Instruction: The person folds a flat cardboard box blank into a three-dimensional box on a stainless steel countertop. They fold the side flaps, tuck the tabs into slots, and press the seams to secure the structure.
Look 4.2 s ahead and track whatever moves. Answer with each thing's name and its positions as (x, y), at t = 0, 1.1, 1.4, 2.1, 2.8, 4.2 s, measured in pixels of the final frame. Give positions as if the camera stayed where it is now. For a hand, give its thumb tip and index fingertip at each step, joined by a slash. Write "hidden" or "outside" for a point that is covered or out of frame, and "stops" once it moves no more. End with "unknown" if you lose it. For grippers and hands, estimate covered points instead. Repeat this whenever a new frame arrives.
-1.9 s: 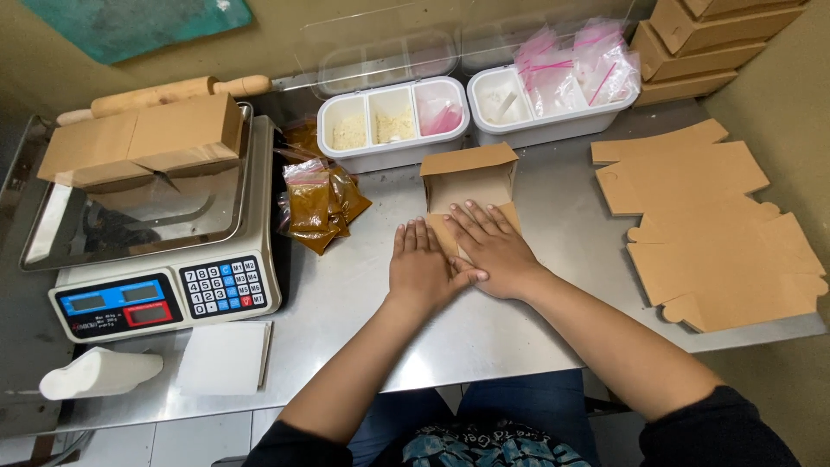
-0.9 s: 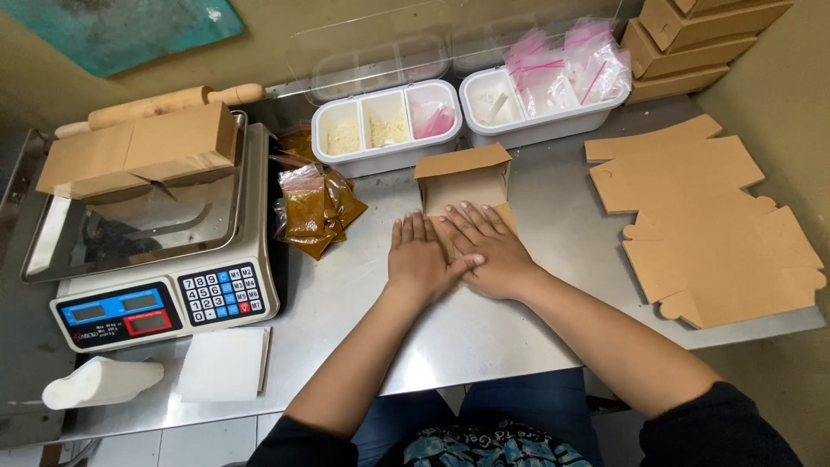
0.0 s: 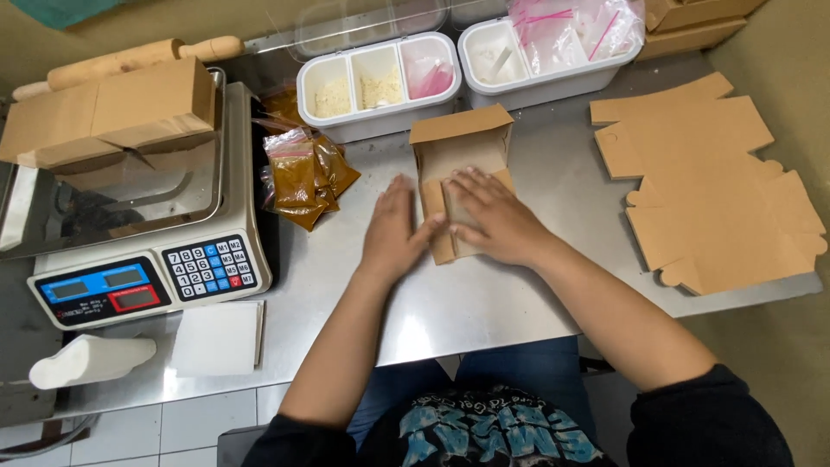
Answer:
brown cardboard box with hinged lid: (463, 185) (448, 172) (446, 167) stops
left hand: (445, 209)/(410, 183) (437, 255)/(420, 212) (426, 222)/(410, 205) (487, 214)/(477, 216) (485, 206)/(483, 212) (484, 208)/(481, 212)
right hand: (449, 230)/(447, 189) (521, 230)/(500, 183) (502, 214)/(507, 197) (488, 223)/(489, 211) (501, 205)/(503, 180) (503, 201)/(492, 185)

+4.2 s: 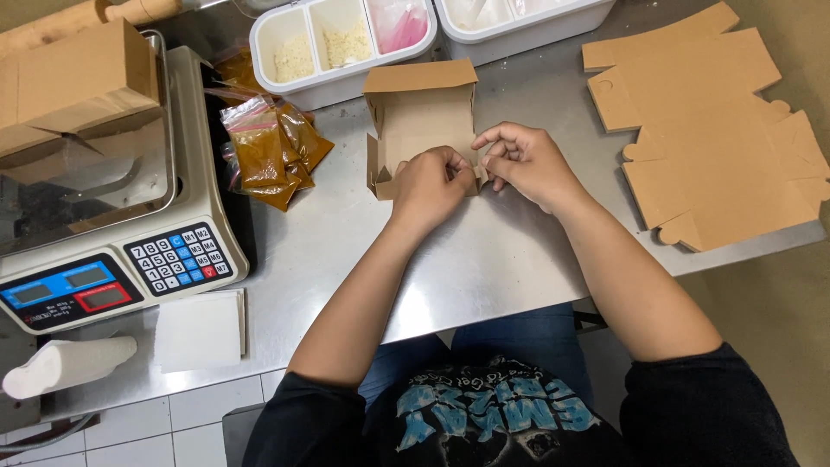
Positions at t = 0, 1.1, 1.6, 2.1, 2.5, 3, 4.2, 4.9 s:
left hand: (468, 173)/(466, 177) (469, 189)/(480, 181) (350, 160)/(344, 169) (377, 180)/(381, 192) (387, 185)/(393, 193) (385, 187)/(392, 195) (389, 182)/(394, 192) (372, 181)/(383, 189)
right hand: (489, 163)/(477, 146) (481, 166)/(468, 148) (491, 165)/(476, 146) (392, 192)/(390, 168) (400, 187)/(394, 169) (403, 187)/(395, 172) (398, 183)/(387, 173) (399, 182)/(386, 166)

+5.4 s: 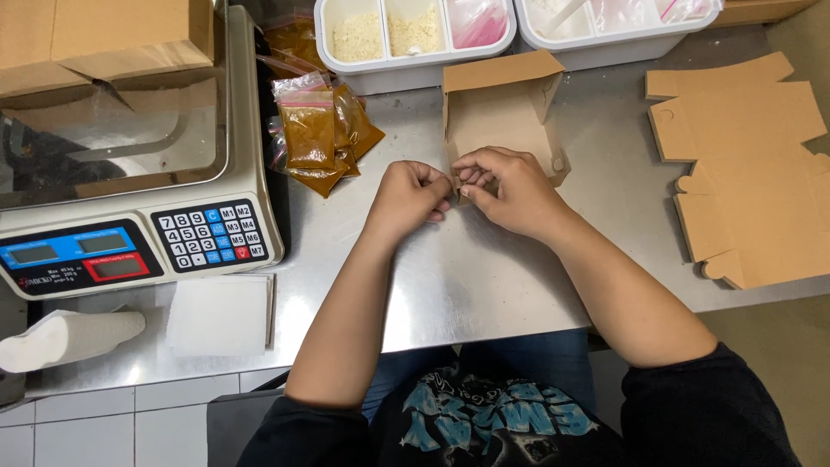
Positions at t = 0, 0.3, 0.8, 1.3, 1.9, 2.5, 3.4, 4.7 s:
brown cardboard box with hinged lid: (502, 123) (501, 123) (505, 122) (485, 158) (502, 146) (507, 167) (506, 165) (499, 180)
left hand: (448, 188)/(452, 193) (454, 185)/(457, 193) (437, 167)/(446, 167) (408, 135)/(402, 113) (449, 149)/(430, 111) (447, 151)/(446, 114) (515, 234)/(484, 224) (462, 155)/(454, 168)
right hand: (469, 188)/(459, 170) (468, 190)/(457, 169) (478, 198)/(470, 167) (531, 232)/(502, 216) (556, 199)/(557, 183) (557, 157)/(545, 163) (520, 171)/(513, 150) (488, 167)/(493, 164)

